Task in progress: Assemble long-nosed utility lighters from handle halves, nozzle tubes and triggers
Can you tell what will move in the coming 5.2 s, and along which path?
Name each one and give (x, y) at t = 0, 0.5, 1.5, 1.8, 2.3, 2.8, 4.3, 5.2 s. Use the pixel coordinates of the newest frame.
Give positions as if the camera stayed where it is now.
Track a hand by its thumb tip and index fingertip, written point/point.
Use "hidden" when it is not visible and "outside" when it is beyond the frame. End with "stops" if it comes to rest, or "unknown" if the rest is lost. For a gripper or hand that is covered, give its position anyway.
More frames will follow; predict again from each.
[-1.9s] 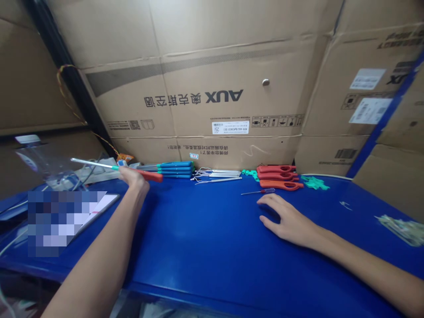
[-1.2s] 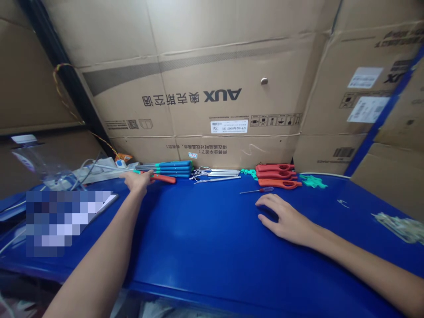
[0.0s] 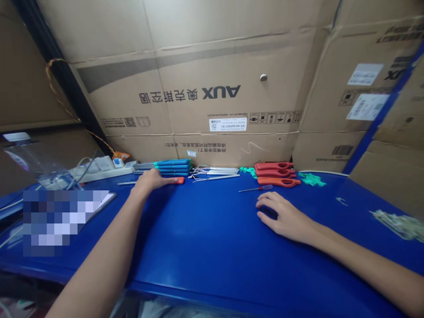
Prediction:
assembled red long-nosed lighter: (156, 181) (162, 178) (163, 178) stops
red handle half: (278, 183) (278, 183) (278, 183) (278, 183) (272, 184) (247, 204) (266, 248) (252, 241)
red handle half: (278, 180) (278, 180) (278, 180) (278, 180) (272, 181) (246, 201) (243, 199) (242, 197)
left hand: (178, 179)/(163, 179) (180, 179)/(166, 183) (180, 179)/(169, 182) (180, 175)/(168, 178) (233, 200)/(235, 193) (240, 215)/(238, 200) (234, 202)/(231, 198) (244, 223)/(247, 183)
right hand: (259, 213)/(256, 210) (258, 213)/(256, 211) (259, 213)/(256, 211) (266, 199)/(264, 197) (283, 191)/(279, 189) (264, 205)/(256, 205) (265, 218)/(264, 199) (256, 208)/(252, 198)

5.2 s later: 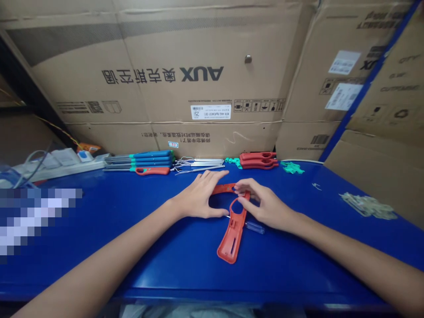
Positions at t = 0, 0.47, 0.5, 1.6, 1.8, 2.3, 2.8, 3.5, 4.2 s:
red handle half: (233, 231) (233, 228) (235, 227) (231, 209) (225, 205) (223, 202) stops
red handle half: (225, 188) (230, 187) (230, 187) (222, 190) (216, 190) (213, 187) stops
small screwdriver with clear handle: (246, 223) (249, 226) (246, 224) (249, 184) (248, 184) (254, 184) (253, 187) (253, 190) (251, 191)
metal nozzle tube with wires: (202, 168) (202, 168) (202, 168) (202, 168) (202, 168) (202, 168) (204, 168) (208, 172) (215, 176)
left hand: (227, 214)/(230, 174) (229, 212)/(238, 205) (228, 212)/(237, 206) (215, 199)/(221, 192) (208, 195)/(211, 197) (209, 194)/(211, 193) (190, 176)/(193, 175) (195, 173)/(197, 176) (202, 181)/(208, 181)
right hand: (239, 199)/(235, 189) (245, 219)/(254, 215) (246, 225)/(254, 217) (250, 187)/(251, 184) (251, 186)/(252, 182) (256, 186)/(258, 186) (254, 190)/(256, 190) (255, 193)/(259, 194) (289, 172)/(285, 170)

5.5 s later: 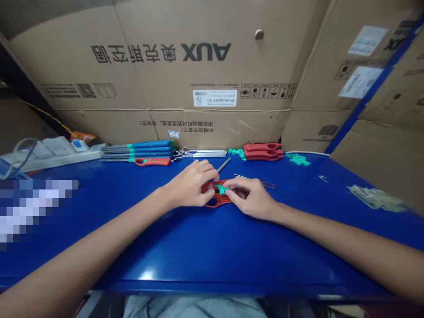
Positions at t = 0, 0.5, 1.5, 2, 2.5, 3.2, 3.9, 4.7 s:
metal nozzle tube with wires: (221, 168) (221, 168) (221, 168) (221, 168) (221, 168) (219, 171) (204, 158) (225, 171)
green plastic trigger: (221, 189) (220, 195) (217, 196) stops
left hand: (210, 188)/(217, 186) (209, 197)/(212, 198) (206, 200)/(210, 198) (206, 200)/(210, 197) (201, 183)/(205, 180) (201, 181)/(198, 187) (193, 152)/(192, 160) (217, 180)/(216, 184)
right hand: (227, 192)/(222, 191) (225, 194)/(220, 197) (227, 197)/(218, 200) (225, 204)/(216, 201) (225, 202)/(219, 198) (225, 203)/(220, 201) (223, 201)/(218, 193) (223, 195)/(226, 191)

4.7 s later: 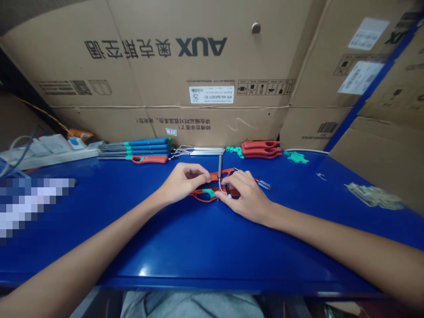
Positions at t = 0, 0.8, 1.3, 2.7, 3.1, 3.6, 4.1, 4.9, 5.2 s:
metal nozzle tube with wires: (220, 168) (206, 175) (196, 177) (193, 180) (189, 182) (189, 188) stops
left hand: (212, 177)/(211, 182) (209, 176)/(212, 173) (201, 180)/(199, 181) (200, 184)/(191, 184) (198, 188)/(193, 186) (197, 194)/(193, 192) (195, 195)/(193, 193) (194, 191)/(192, 192) (199, 193)/(194, 193)
right hand: (218, 193)/(221, 189) (225, 175)/(233, 170) (227, 177)/(228, 172) (230, 192)/(226, 190) (227, 191)/(224, 191) (224, 189)/(221, 189) (225, 192)/(221, 193) stops

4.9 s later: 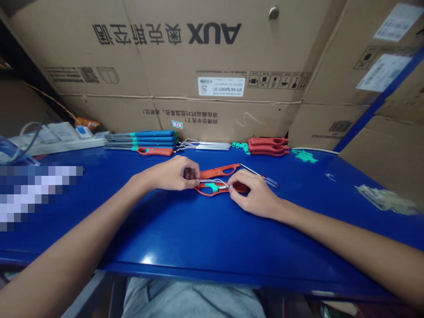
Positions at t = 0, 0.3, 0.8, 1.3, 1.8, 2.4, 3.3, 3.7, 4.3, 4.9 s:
left hand: (200, 184)/(197, 185) (204, 187)/(199, 186) (212, 195)/(206, 185) (213, 195)/(208, 187) (210, 195)/(208, 187) stops
right hand: (232, 188)/(229, 190) (230, 188)/(227, 189) (229, 189)/(220, 189) (227, 190)/(217, 191) (226, 189)/(223, 191) (225, 190)/(223, 193) (227, 194)/(220, 191) (226, 193)/(220, 192) (225, 193)/(216, 192) (227, 194)/(218, 196)

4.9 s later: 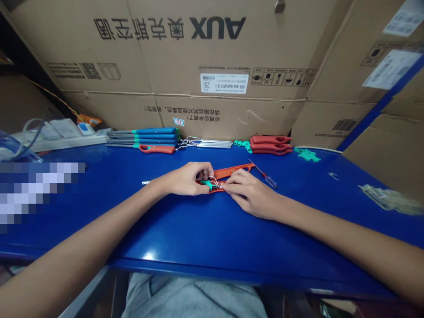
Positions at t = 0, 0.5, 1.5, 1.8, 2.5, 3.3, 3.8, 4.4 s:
red handle half: (219, 190) (217, 191) (220, 187) (219, 188) (225, 187) (227, 191) stops
metal nozzle tube with wires: (195, 180) (195, 180) (191, 178) (191, 178) (195, 181) (184, 193) (192, 186) (195, 186)
left hand: (212, 190)/(211, 182) (213, 193)/(214, 183) (204, 188)/(205, 180) (206, 190)/(205, 183) (212, 188)/(213, 185) (219, 189)/(215, 190) (216, 187)/(216, 187) (214, 189)/(218, 187)
right hand: (229, 192)/(220, 194) (229, 195)/(218, 191) (233, 191)/(222, 188) (231, 194)/(224, 195) (233, 189)/(227, 183) (232, 183)/(226, 184) stops

